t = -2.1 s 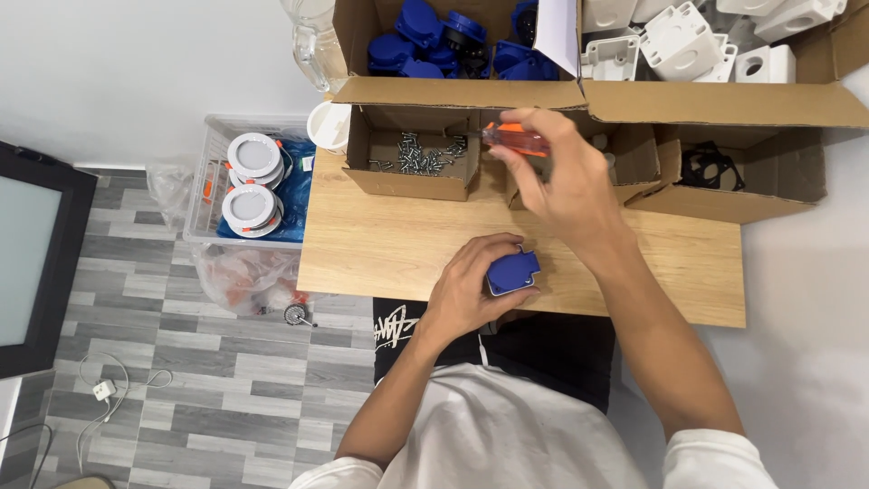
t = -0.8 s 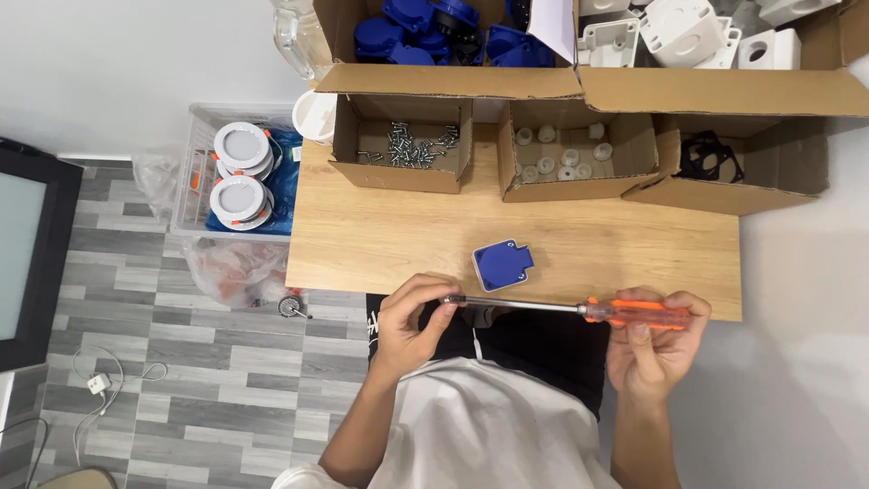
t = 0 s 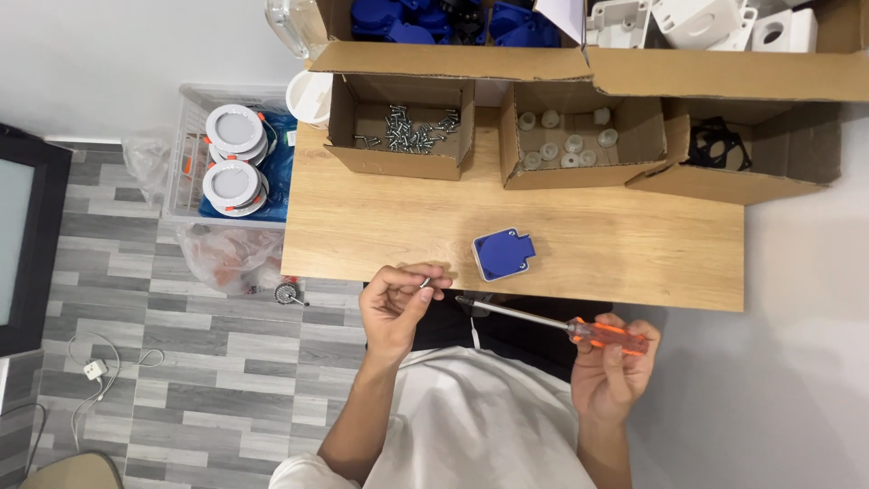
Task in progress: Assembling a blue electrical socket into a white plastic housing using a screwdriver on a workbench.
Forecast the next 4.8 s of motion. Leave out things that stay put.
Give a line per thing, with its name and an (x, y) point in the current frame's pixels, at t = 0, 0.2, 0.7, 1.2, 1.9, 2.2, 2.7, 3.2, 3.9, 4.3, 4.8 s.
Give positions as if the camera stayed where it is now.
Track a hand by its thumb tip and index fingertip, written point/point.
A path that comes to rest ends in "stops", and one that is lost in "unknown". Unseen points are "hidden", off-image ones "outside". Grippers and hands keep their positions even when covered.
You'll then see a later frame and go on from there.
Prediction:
orange-handled screwdriver: (572, 327) (574, 335) (599, 310) (592, 311) (596, 321) (601, 329) (631, 349) (625, 311) (651, 299) (631, 291) (623, 250)
blue socket in white housing: (502, 254) (502, 254) (502, 254) (502, 254) (502, 254) (502, 254) (502, 254) (502, 254) (502, 254) (498, 253) (506, 231)
small metal screw: (425, 283) (430, 287) (437, 293) (445, 298) (452, 309) (460, 313) (467, 359) (470, 314) (494, 288) (503, 278) (525, 254)
left hand: (430, 290)/(421, 286) (434, 295)/(425, 292) (436, 297)/(428, 287) (449, 302)/(440, 293) (454, 316)/(450, 309) (470, 326)/(462, 311) (561, 463)/(582, 460) (568, 482)/outside (458, 344)/(459, 338) (492, 276)/(529, 255) (538, 263)/(526, 212)
right hand: (612, 344)/(630, 332) (616, 352)/(629, 339) (658, 323)/(690, 305) (642, 325)/(677, 306) (643, 337)/(682, 328) (652, 352)/(692, 343) (728, 375)/(804, 327) (713, 333)/(796, 295) (752, 333)/(862, 284) (718, 325)/(845, 278) (671, 262)/(761, 190)

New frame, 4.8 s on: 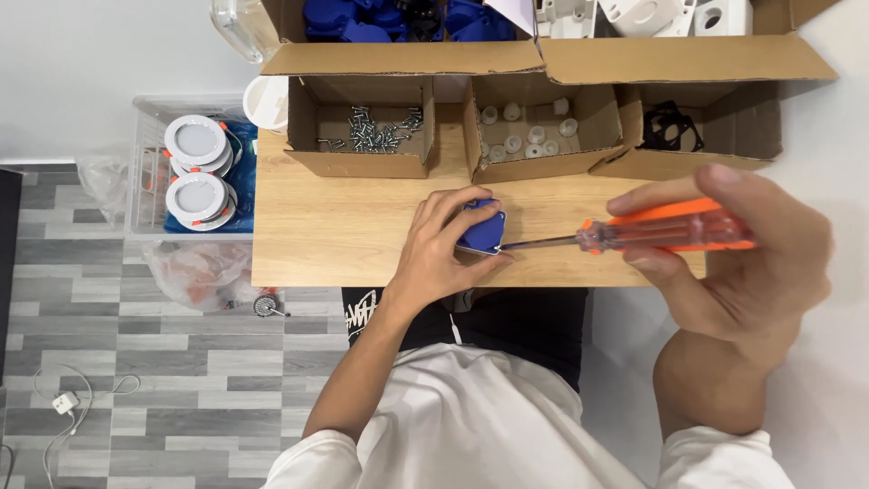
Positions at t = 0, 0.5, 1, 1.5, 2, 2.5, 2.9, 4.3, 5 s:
orange-handled screwdriver: (589, 238) (557, 230) (559, 237) (542, 241) (548, 236) (544, 242) (544, 238) (543, 243) (539, 236)
right hand: (636, 246)/(711, 172) (598, 231)/(620, 156) (527, 229)/(587, 180) (595, 256)/(569, 196) (524, 252)/(590, 182) (598, 251)/(578, 209) (524, 251)/(589, 185) (503, 261)/(566, 200) (512, 246)/(567, 175)

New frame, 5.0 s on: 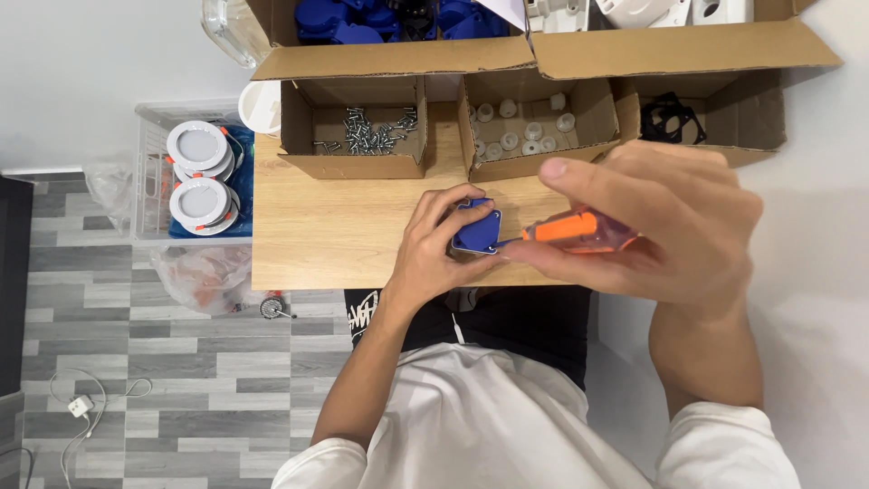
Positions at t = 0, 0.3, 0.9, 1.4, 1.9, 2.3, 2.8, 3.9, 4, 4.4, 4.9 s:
orange-handled screwdriver: (530, 235) (527, 230) (526, 233) (519, 238) (527, 245) (519, 240) (526, 242) (517, 246) (515, 246) (521, 236) (525, 244)
right hand: (504, 245)/(556, 172) (500, 253)/(546, 172) (512, 253)/(555, 181) (554, 250)/(535, 191) (505, 259)/(552, 198) (513, 261)/(526, 197) (548, 265)/(548, 203) (553, 258)/(550, 214) (542, 273)/(552, 215) (499, 258)/(547, 191) (577, 235)/(543, 225)

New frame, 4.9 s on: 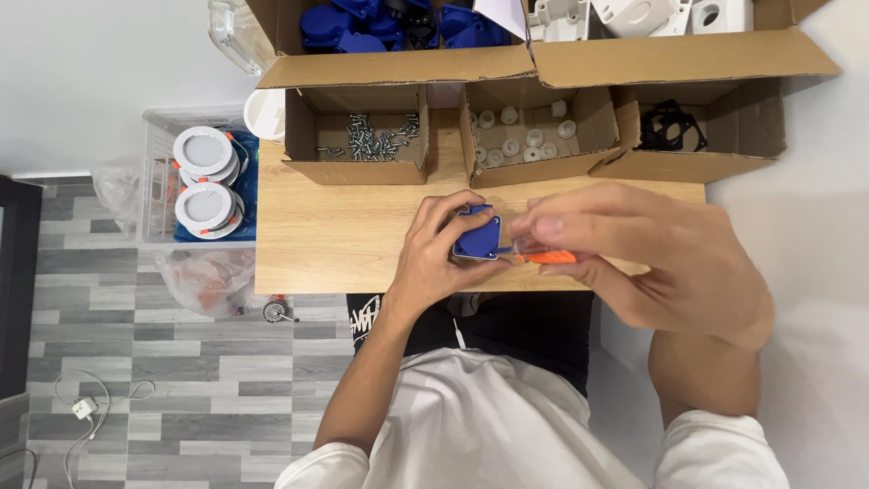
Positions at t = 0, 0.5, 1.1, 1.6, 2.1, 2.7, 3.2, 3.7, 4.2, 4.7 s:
orange-handled screwdriver: (524, 250) (523, 231) (522, 235) (566, 201) (424, 119) (423, 113) (518, 140) (540, 253) (545, 279) (538, 287)
small metal screw: hidden hidden hidden hidden hidden hidden (382, 126) (394, 251) (404, 275) (401, 280)
left hand: (513, 263)/(489, 214) (513, 261)/(486, 216) (514, 249)/(476, 219) (516, 254)/(477, 219) (510, 256)/(477, 213) (509, 255)/(477, 213) (487, 258)/(450, 210) (391, 263)/(390, 228) (401, 275)/(406, 261) (394, 273)/(403, 265)
right hand: (576, 241)/(542, 231) (507, 247)/(560, 175) (503, 221)/(572, 182) (573, 210)/(632, 187) (430, 137)/(439, 114) (427, 125)/(430, 101) (584, 153)/(642, 150) (603, 263)/(639, 248) (608, 287)/(639, 273) (597, 297)/(626, 286)

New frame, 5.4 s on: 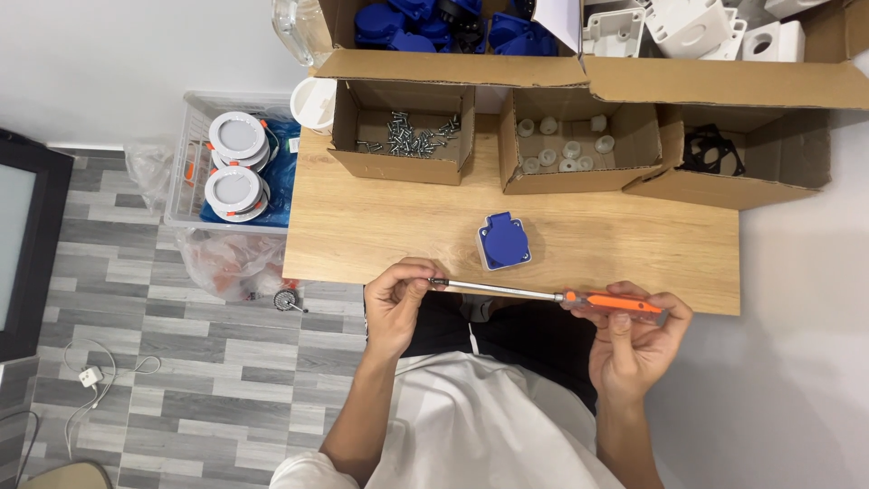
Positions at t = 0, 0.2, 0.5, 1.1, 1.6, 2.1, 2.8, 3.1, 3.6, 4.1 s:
orange-handled screwdriver: (565, 297) (567, 301) (566, 305) (652, 312) (681, 305) (677, 300) (684, 291) (684, 287) (669, 287) (661, 299)
small metal screw: (429, 281) (433, 283) (438, 291) (488, 322) (517, 303) (519, 295) (516, 288) (515, 278) (499, 276) (507, 285)
left hand: (424, 275)/(434, 273) (426, 279)/(435, 276) (433, 285)/(440, 283) (519, 400)/(516, 372) (515, 336)/(506, 343) (494, 374)/(502, 382) (499, 351)/(511, 349) (507, 346)/(522, 339) (496, 355)/(512, 336) (484, 277)/(522, 239)
right hand: (624, 311)/(654, 303) (624, 313)/(659, 309) (618, 318)/(657, 312) (720, 313)/(754, 294) (754, 313)/(779, 300) (749, 308)/(773, 295) (761, 299)/(795, 287) (760, 297)/(799, 286) (761, 301)/(803, 287) (796, 331)/outside

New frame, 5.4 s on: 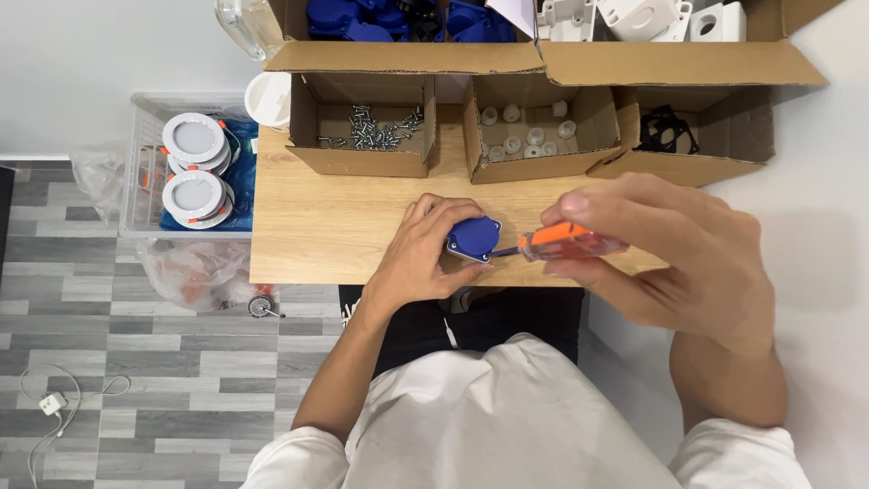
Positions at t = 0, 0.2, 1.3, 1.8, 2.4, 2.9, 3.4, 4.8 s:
right hand: (556, 256)/(574, 211) (513, 264)/(571, 207) (508, 275)/(557, 220) (537, 280)/(528, 225) (502, 272)/(552, 205) (527, 275)/(530, 226) (510, 279)/(557, 214) (528, 281)/(506, 239)

